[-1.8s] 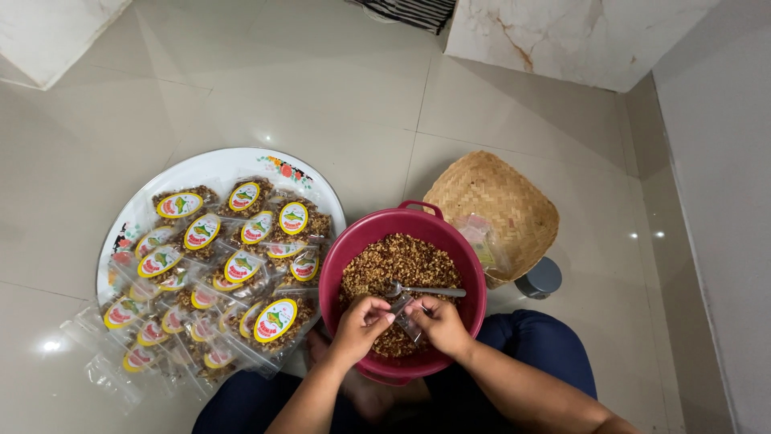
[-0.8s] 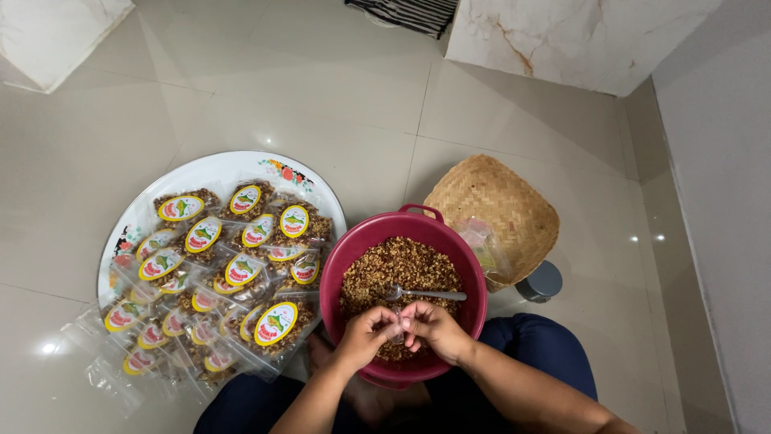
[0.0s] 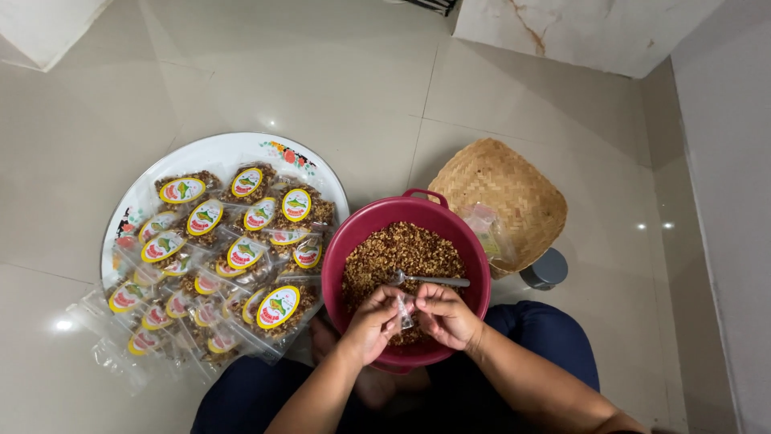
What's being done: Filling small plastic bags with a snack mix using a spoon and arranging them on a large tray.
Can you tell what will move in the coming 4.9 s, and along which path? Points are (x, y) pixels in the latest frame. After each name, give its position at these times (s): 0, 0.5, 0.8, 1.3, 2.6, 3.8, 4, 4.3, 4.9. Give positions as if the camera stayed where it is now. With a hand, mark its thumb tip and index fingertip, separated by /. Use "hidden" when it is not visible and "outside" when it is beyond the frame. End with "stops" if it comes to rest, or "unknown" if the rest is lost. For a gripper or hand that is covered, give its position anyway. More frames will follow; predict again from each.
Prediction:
left hand: (398, 306)/(400, 297) (399, 303)/(401, 297) (410, 315)/(404, 309) (401, 319)/(400, 300) (406, 325)/(412, 294) stops
right hand: (421, 302)/(422, 303) (418, 307)/(418, 305) (426, 330)/(400, 303) (417, 307)/(426, 290) (415, 318)/(416, 306) (417, 326)/(417, 320) (417, 325)/(414, 321) (419, 322)/(413, 320) (421, 334)/(402, 315)

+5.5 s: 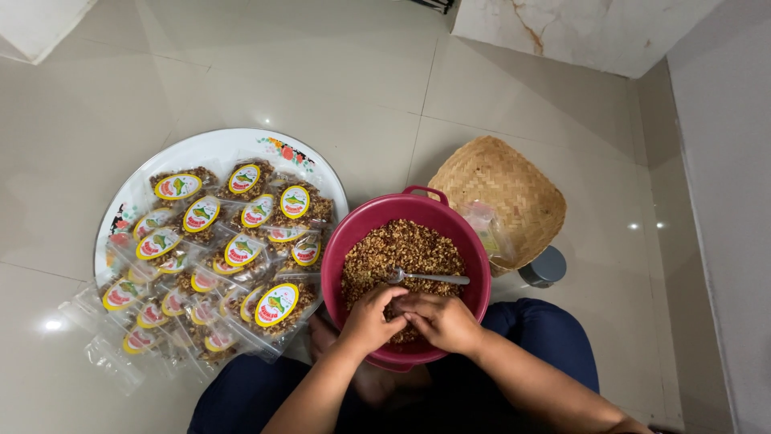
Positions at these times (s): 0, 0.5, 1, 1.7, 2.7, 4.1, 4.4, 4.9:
small clear zip bag: (398, 307) (392, 302) (369, 286) (384, 295) stops
metal spoon: (428, 277) (427, 278) (426, 281) (445, 266) (460, 263) (456, 260) (438, 267) (435, 273)
left hand: (404, 319)/(404, 291) (403, 314)/(398, 290) (389, 290)/(376, 270) (402, 307)/(391, 281) (401, 309)/(390, 279) (402, 309)/(392, 282) (400, 306)/(390, 277) (396, 305)/(385, 274)
right hand: (412, 318)/(400, 304) (434, 287)/(435, 275) (449, 285)/(449, 277) (463, 250)/(461, 253) (493, 244)/(492, 238) (489, 252)/(485, 247) (466, 250)/(461, 252) (456, 255)/(448, 257)

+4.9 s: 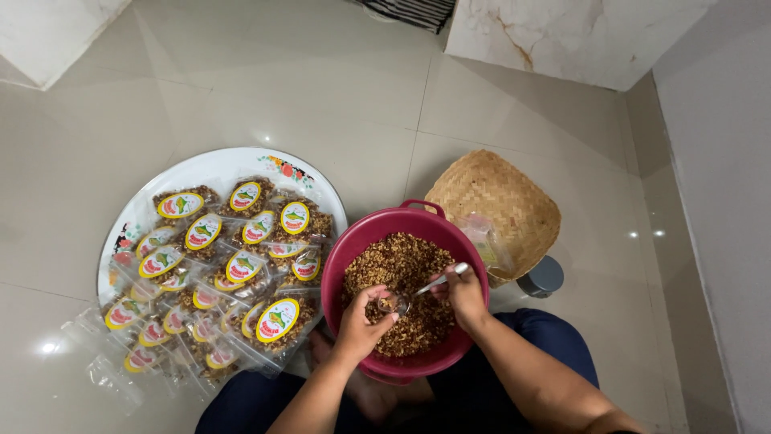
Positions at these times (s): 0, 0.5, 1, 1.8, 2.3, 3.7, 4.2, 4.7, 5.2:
small clear zip bag: (381, 307) (382, 309) (383, 309) (382, 309) (386, 312) (400, 310) (395, 314) (398, 316) (398, 323)
metal spoon: (431, 286) (454, 269) (446, 277) (451, 279) (443, 278) stops
left hand: (394, 319)/(383, 288) (395, 320)/(385, 290) (395, 321)/(386, 289) (396, 322)/(386, 290) (392, 325)/(391, 292) (400, 332)/(404, 310) (398, 322)/(398, 309) stops
right hand: (451, 267)/(444, 270) (490, 253)/(486, 251) (477, 260)/(474, 254) (478, 268)/(488, 256) (394, 326)/(392, 307) (409, 314)/(410, 293) (408, 308)/(405, 310) (400, 307)/(403, 311) (399, 310)/(401, 313)

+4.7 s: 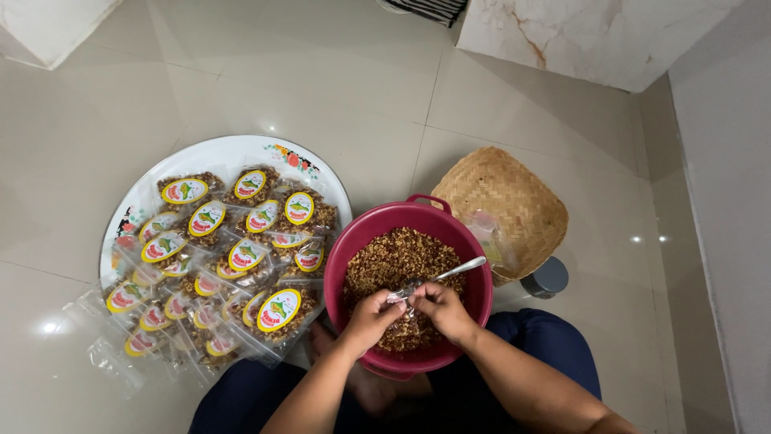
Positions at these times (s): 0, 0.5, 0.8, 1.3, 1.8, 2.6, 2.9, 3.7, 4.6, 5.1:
right hand: (407, 300)/(409, 304) (405, 304)/(407, 306) (404, 306)/(404, 306) (406, 306)/(406, 306) (412, 297)/(417, 300) (419, 284)/(419, 291) (401, 316)/(411, 309) (409, 306)/(399, 311) (404, 321)/(395, 312) (405, 316)/(394, 312)

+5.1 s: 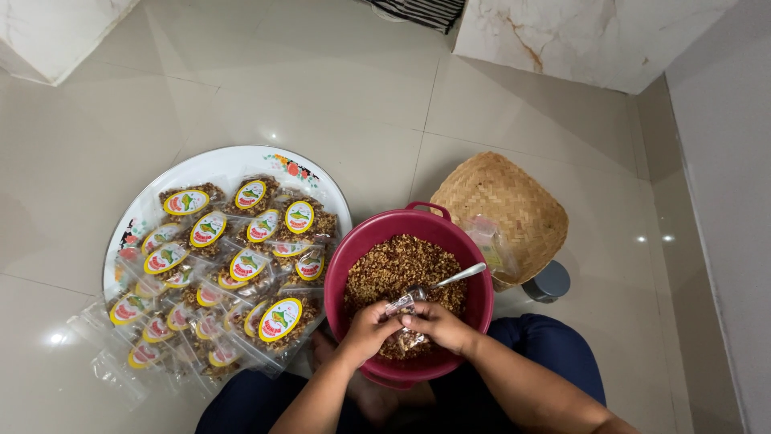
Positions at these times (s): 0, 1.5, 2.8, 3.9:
small clear zip bag: (407, 321) (409, 317) (412, 318) (416, 307)
left hand: (400, 323)/(404, 316) (405, 328)/(410, 314) (409, 334)/(414, 329) (403, 319)/(407, 314)
right hand: (405, 322)/(394, 318) (410, 309)/(400, 310) (407, 314)/(405, 313) (415, 303)/(412, 304)

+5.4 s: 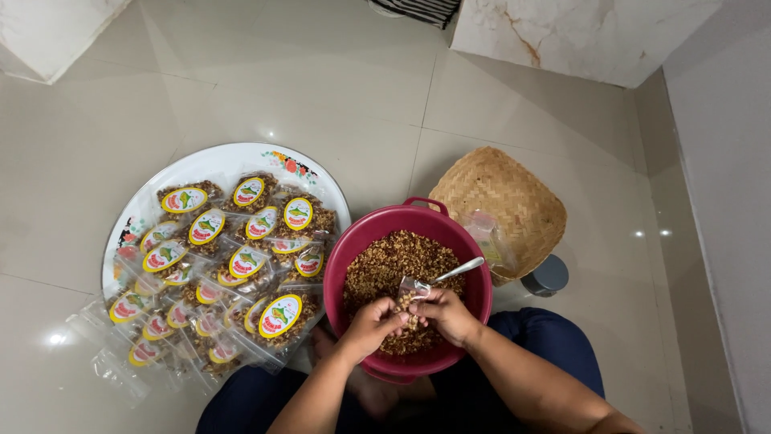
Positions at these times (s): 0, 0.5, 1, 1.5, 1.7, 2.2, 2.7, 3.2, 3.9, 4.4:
right hand: (413, 310)/(407, 305) (411, 311)/(404, 308) (407, 311)/(396, 306) (409, 305)/(400, 303) (412, 301)/(401, 302) (409, 303)/(397, 302) (411, 305)/(400, 294) (409, 303)/(403, 306) (417, 295)/(409, 295) (411, 303)/(404, 304)

